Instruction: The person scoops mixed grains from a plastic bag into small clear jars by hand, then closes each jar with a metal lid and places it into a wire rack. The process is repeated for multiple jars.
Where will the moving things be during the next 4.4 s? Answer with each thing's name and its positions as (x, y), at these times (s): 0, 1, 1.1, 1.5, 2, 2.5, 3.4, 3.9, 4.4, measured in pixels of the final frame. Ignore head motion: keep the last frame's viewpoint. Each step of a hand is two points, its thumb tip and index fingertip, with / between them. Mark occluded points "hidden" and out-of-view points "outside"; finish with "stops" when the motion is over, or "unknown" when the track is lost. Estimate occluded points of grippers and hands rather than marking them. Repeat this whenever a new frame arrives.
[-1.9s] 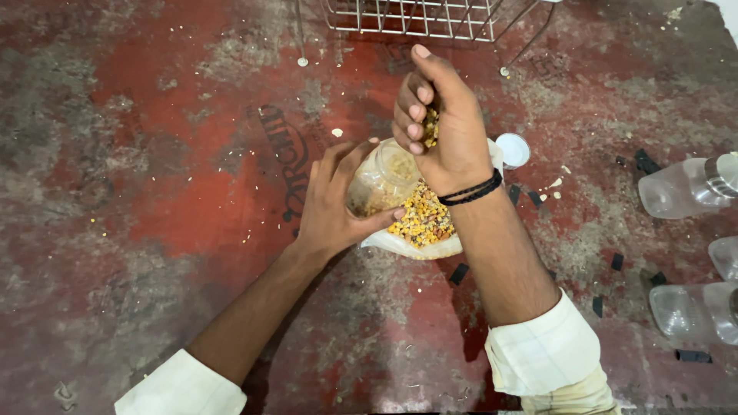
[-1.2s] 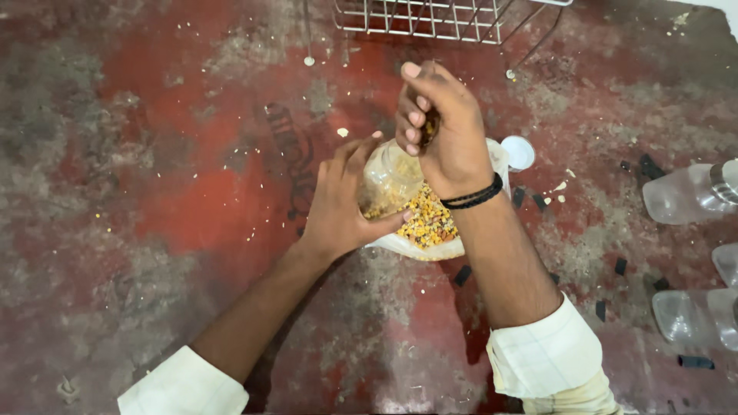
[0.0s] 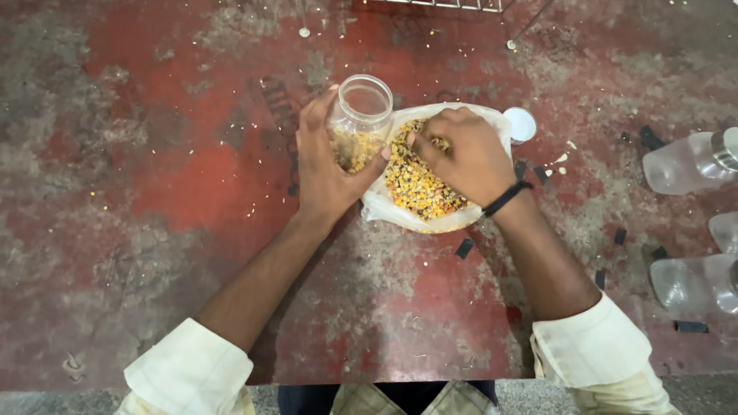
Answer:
small clear open jar: (360, 124) (364, 131) (365, 130) (366, 132) (386, 152) (402, 147) (419, 161) (414, 158) (413, 159)
left hand: (386, 154)/(331, 91) (393, 156)/(335, 95) (393, 156)/(338, 96) (394, 160)/(343, 97) (402, 184)/(367, 114) (416, 180)/(383, 116) (429, 193)/(414, 125) (424, 193)/(402, 122) (429, 193)/(401, 121)
right hand: (418, 136)/(429, 139) (423, 146)/(431, 129) (415, 154)/(425, 136) (409, 167)/(418, 161) (423, 117)/(440, 136) (467, 77)/(461, 108) (525, 27)/(512, 66) (483, 10)/(473, 55) (453, 26)/(468, 72)

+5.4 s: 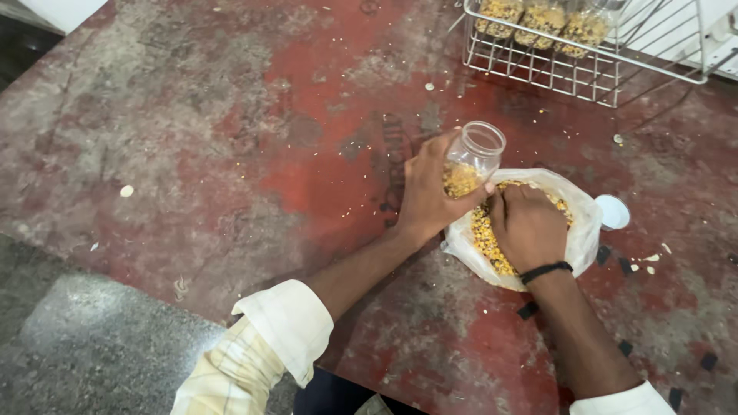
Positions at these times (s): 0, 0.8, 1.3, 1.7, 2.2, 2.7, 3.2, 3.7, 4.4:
small clear open jar: (472, 160) (480, 168) (481, 168) (481, 171) (460, 155) (473, 160) (486, 175) (491, 186) (491, 192)
left hand: (491, 191)/(456, 131) (497, 203)/(469, 141) (496, 205)/(468, 140) (496, 203)/(470, 137) (482, 183)/(445, 127) (490, 190)/(460, 130) (497, 208)/(470, 142) (497, 220)/(481, 151) (497, 226)/(485, 156)
right hand: (491, 195)/(507, 203) (494, 204)/(509, 210) (533, 172)/(531, 192) (552, 156)/(555, 185) (480, 201)/(491, 198) (489, 196)/(505, 204) (552, 162)/(556, 186) (672, 75)/(671, 128) (597, 81)/(592, 120)

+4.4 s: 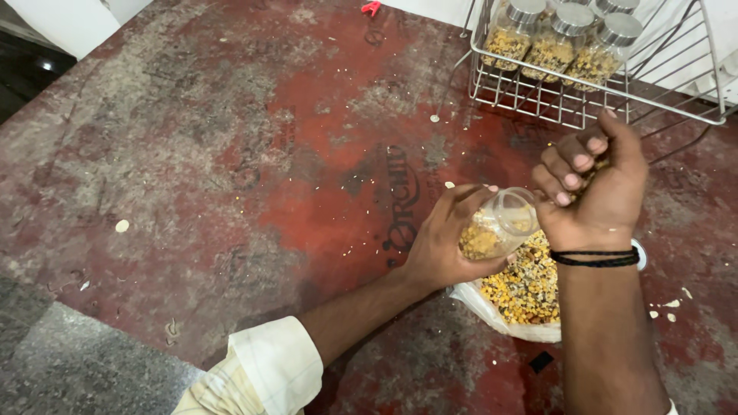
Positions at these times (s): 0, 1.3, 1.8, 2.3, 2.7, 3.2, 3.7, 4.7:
small clear open jar: (498, 225) (498, 225) (476, 193) (475, 186) (475, 191) (465, 168) stops
left hand: (505, 261)/(491, 187) (506, 263)/(490, 185) (497, 226)/(459, 160) (496, 219)/(456, 160) (492, 215)/(457, 151) (483, 199)/(439, 147) stops
right hand: (610, 111)/(605, 152) (557, 123)/(562, 164) (529, 215)/(535, 216) (509, 238)/(524, 247) (503, 235)/(517, 245) (507, 237)/(523, 251) (507, 235)/(521, 248) (531, 214)/(537, 237)

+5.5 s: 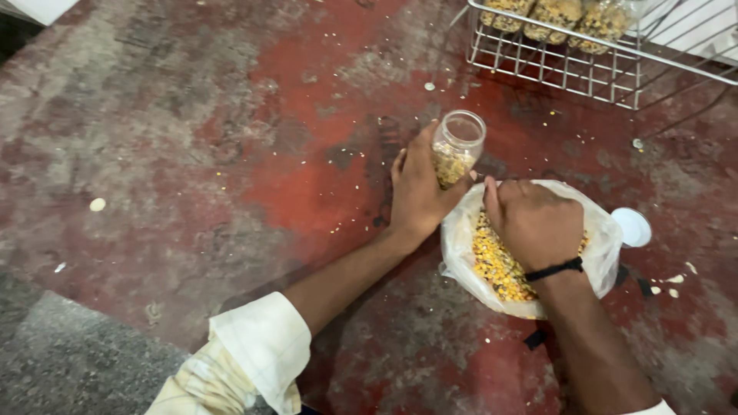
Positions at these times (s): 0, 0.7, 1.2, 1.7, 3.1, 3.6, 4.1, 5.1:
small clear open jar: (457, 150) (493, 196) (497, 202) (496, 200) (476, 158) (471, 159) (456, 152) (453, 138)
left hand: (474, 177)/(434, 121) (497, 237)/(483, 155) (504, 245)/(497, 163) (502, 242)/(494, 162) (496, 193)/(458, 122) (494, 191)/(453, 124) (482, 179)/(436, 120) (476, 171)/(431, 114)
right hand: (491, 185)/(512, 208) (643, 70)/(645, 131) (609, 81)/(606, 134) (590, 82)/(586, 131) (510, 209)/(514, 206) (485, 223)/(493, 208) (488, 222)/(501, 229) (493, 217)/(509, 237)

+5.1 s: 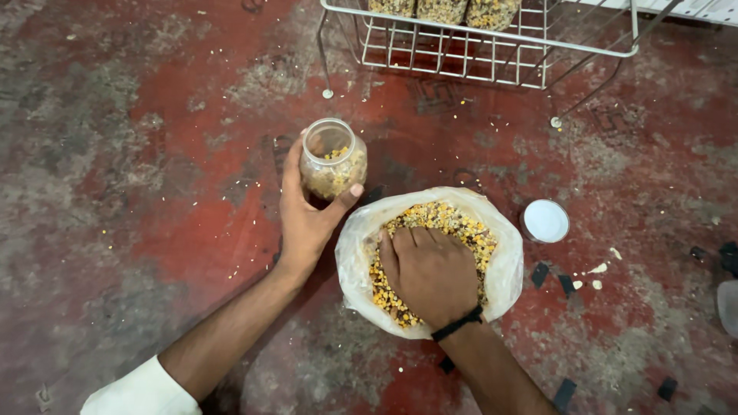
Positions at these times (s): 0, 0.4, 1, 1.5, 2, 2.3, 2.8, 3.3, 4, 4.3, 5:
small clear open jar: (332, 160) (336, 166) (338, 170) (364, 195) (363, 201) (362, 200) (359, 204) (359, 203) (336, 166) stops
left hand: (360, 191)/(308, 138) (363, 195)/(311, 138) (366, 199)/(311, 138) (382, 230)/(335, 158) (384, 241)/(343, 162) (383, 241)/(347, 162) (381, 242)/(346, 165) (382, 242)/(346, 163) (363, 192)/(308, 136) (367, 196)/(313, 138) (369, 197)/(316, 138)
right hand: (382, 237)/(403, 253) (384, 236)/(407, 252) (420, 172)/(437, 208) (474, 43)/(479, 128) (427, 63)/(432, 125) (417, 67)/(422, 121) (417, 71)/(425, 122) (403, 70)/(401, 130) (412, 219)/(427, 217) (381, 236)/(387, 222) (362, 255)/(375, 238)

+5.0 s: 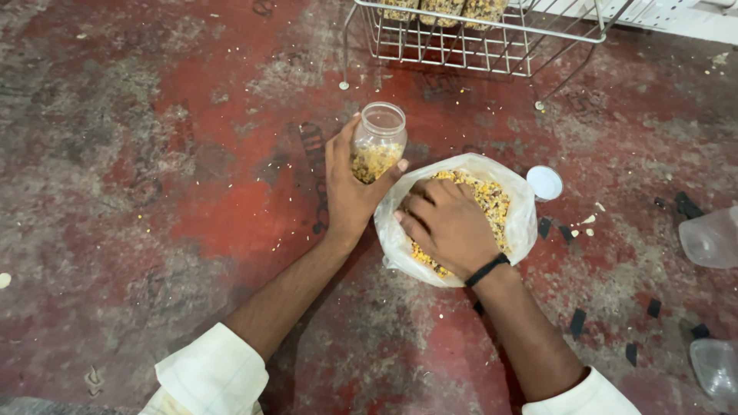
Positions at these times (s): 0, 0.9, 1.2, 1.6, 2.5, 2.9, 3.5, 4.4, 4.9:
small clear open jar: (378, 143) (384, 146) (386, 147) (388, 141) (387, 146) (387, 145) (390, 146) (440, 188) (419, 168)
left hand: (406, 166)/(356, 116) (411, 168)/(362, 117) (412, 169)/(363, 116) (414, 170)/(365, 116) (415, 172)/(366, 118) (415, 171)/(364, 118) (417, 173)/(369, 119) (441, 218)/(431, 153) (433, 202)/(405, 135)
right hand: (401, 219)/(410, 205) (434, 190)/(439, 180) (431, 195)/(440, 186) (423, 201)/(436, 194) (477, 262)/(461, 244) (466, 277)/(452, 262) (461, 252)/(456, 242) (488, 178)/(491, 163) (480, 217)/(473, 205)

